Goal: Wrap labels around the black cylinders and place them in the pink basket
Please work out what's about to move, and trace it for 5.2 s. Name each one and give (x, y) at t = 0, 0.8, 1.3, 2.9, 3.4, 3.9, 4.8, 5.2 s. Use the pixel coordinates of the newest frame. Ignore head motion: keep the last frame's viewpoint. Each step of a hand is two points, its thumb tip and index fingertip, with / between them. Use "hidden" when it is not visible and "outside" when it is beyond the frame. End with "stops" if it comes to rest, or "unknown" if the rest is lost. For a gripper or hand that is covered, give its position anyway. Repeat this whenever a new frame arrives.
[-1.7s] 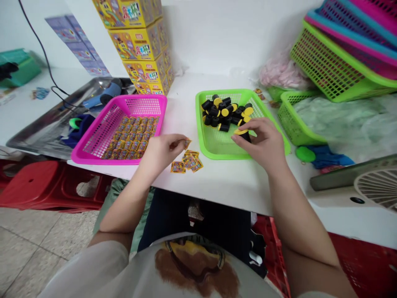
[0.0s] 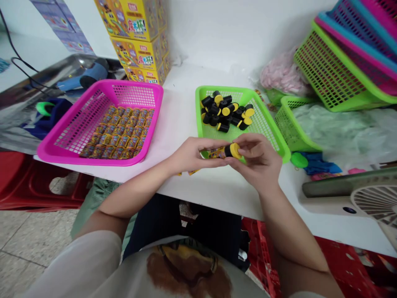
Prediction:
black cylinder with yellow cap: (231, 151) (212, 161) (208, 165) hidden (152, 107) stops
yellow printed label sleeve: (216, 153) (209, 164) (205, 168) hidden (152, 108) stops
black cylinder with yellow cap: hidden hidden hidden hidden (250, 115) (241, 133) (251, 129) (241, 138)
left hand: (226, 164)/(231, 145) (228, 176)/(230, 132) (229, 186)/(227, 132) (162, 93)/(160, 90) (186, 164)/(187, 155) (185, 158)/(183, 153) (223, 141)/(229, 132) (217, 146)/(220, 125)
right hand: (224, 160)/(244, 161) (206, 172)/(211, 158) (211, 179)/(205, 172) (242, 126)/(242, 119) (241, 130)/(244, 120) (232, 136)/(242, 129) (263, 128)/(256, 122) (239, 140)/(240, 130)

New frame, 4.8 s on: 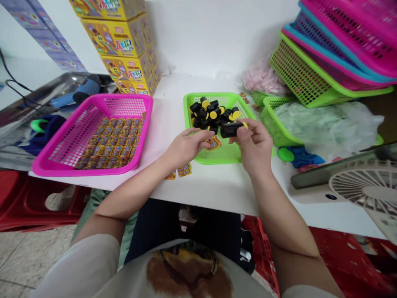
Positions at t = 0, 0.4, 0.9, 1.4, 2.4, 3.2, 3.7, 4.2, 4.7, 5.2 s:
black cylinder with yellow cap: (232, 130) (224, 139) (217, 150) (205, 148) (198, 156) (202, 159) (130, 103) (133, 111) (136, 117) (136, 117)
yellow printed label sleeve: (213, 142) (208, 147) (205, 153) (203, 152) (196, 159) (198, 165) (126, 104) (132, 112) (136, 117) (136, 117)
left hand: (210, 143)/(215, 134) (203, 148)/(203, 129) (213, 164)/(210, 132) (213, 156)/(196, 117) (214, 168)/(215, 140) (216, 167)/(205, 141) (141, 114)/(140, 108) unknown
right hand: (240, 128)/(236, 123) (222, 141)/(224, 131) (213, 163)/(215, 145) (195, 167)/(195, 146) (198, 167)/(197, 153) (202, 169)/(194, 161) (204, 153)/(199, 144) (203, 153)/(200, 154) (211, 133)/(207, 129) (209, 137)/(208, 131)

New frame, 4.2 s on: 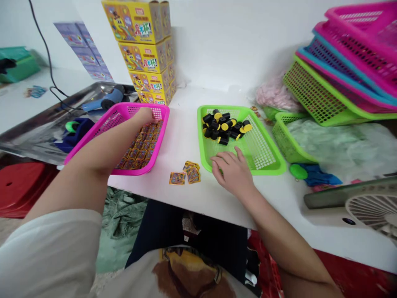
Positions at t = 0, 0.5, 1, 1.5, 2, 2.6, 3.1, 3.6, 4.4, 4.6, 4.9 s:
black cylinder with yellow cap: hidden (221, 139) (222, 142) (247, 137) (233, 150) (225, 154) (222, 161) (216, 160) (210, 175) (208, 177) (203, 184)
yellow printed label sleeve: hidden hidden hidden (220, 143) (217, 155) (212, 158) (213, 163) (212, 163) (205, 178) (205, 180) (199, 186)
right hand: (214, 163)/(210, 163) (222, 143)/(217, 140) (220, 147)/(219, 141) (244, 141)/(250, 130) (236, 149)/(227, 153) (224, 159)/(220, 147) (231, 167)/(210, 153) (215, 169)/(217, 155) (208, 188)/(207, 177) (211, 190)/(203, 183) (211, 197)/(199, 194)

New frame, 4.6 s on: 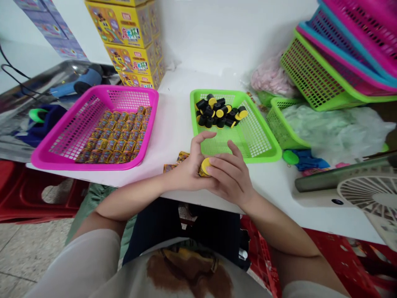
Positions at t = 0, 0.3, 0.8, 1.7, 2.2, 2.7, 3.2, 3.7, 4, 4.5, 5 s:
black cylinder with yellow cap: (205, 167) (200, 176) (202, 174) hidden hidden hidden hidden hidden hidden hidden hidden
yellow printed label sleeve: (202, 171) (196, 178) (198, 177) hidden hidden hidden hidden hidden hidden hidden hidden
black cylinder with yellow cap: hidden hidden hidden hidden hidden (222, 114) (227, 125) (227, 131) (228, 131) (234, 128) (235, 133)
yellow printed label sleeve: hidden hidden hidden hidden hidden hidden hidden hidden (185, 157) (201, 133) (214, 144)
left hand: (222, 180)/(217, 136) (217, 196)/(226, 148) (220, 189)/(222, 139) (144, 106)/(136, 103) (150, 91)/(142, 82) (189, 168)/(186, 162) (185, 165)/(185, 161) (182, 159)/(181, 157) (184, 159)/(183, 155) (201, 136)/(201, 127) (206, 143)/(217, 131)
right hand: (209, 182)/(200, 174) (209, 188)/(197, 187) (212, 188)/(199, 185) (206, 156)/(200, 151) (206, 139)/(202, 135) (225, 118)/(219, 114) (222, 134)/(226, 122) (222, 139)/(228, 128) (223, 137)/(228, 126) (230, 133)/(234, 121) (234, 135)/(235, 118)

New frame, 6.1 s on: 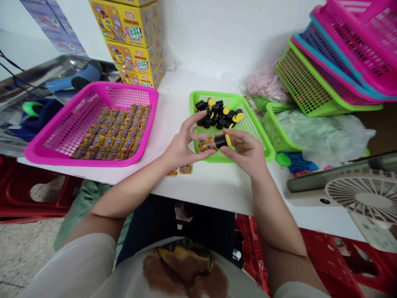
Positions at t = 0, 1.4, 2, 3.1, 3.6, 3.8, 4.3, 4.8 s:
black cylinder with yellow cap: (222, 142) (202, 161) (201, 164) hidden hidden hidden hidden hidden
yellow printed label sleeve: (207, 145) (198, 165) (197, 166) hidden hidden hidden hidden hidden
black cylinder with yellow cap: hidden hidden hidden hidden hidden hidden (235, 119) (229, 130)
left hand: (212, 149)/(204, 113) (217, 178)/(221, 133) (218, 182)/(223, 135) (136, 97)/(125, 98) (143, 97)/(139, 94) (170, 129)/(170, 121) (184, 164)/(187, 158) (178, 159)/(180, 157)
right hand: (219, 149)/(218, 133) (202, 173)/(198, 163) (205, 172)/(198, 167) (217, 146)/(214, 148) (217, 130)/(218, 126) (228, 126)/(231, 114) (233, 124)/(229, 122) (227, 137)/(229, 126)

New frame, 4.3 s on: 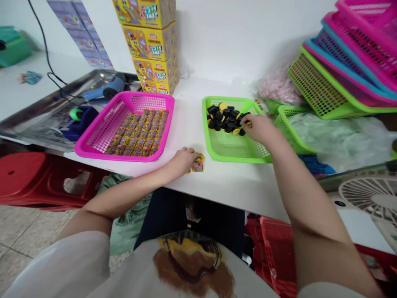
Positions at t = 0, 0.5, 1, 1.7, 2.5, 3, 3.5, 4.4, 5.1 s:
black cylinder with yellow cap: (246, 122) (240, 133) (235, 137) (235, 140) (229, 144) (224, 141) (218, 152) (215, 159) (215, 158)
yellow printed label sleeve: hidden hidden (210, 141) (221, 143) (219, 145) (216, 143) (215, 156) (212, 162) (212, 161)
left hand: (196, 164)/(199, 158) (191, 159)/(193, 157) (210, 143)/(204, 136) (215, 144)/(219, 123) (223, 155)/(215, 128) (227, 152)/(206, 130) (232, 169)/(232, 142) (232, 176)/(236, 134) (228, 173)/(231, 130)
right hand: (244, 127)/(240, 125) (238, 138)/(240, 128) (235, 141)/(236, 132) (241, 139)/(238, 134) (228, 152)/(232, 138) (215, 159)/(227, 143) (212, 166)/(220, 149) (213, 174)/(216, 160) (213, 169)/(213, 159)

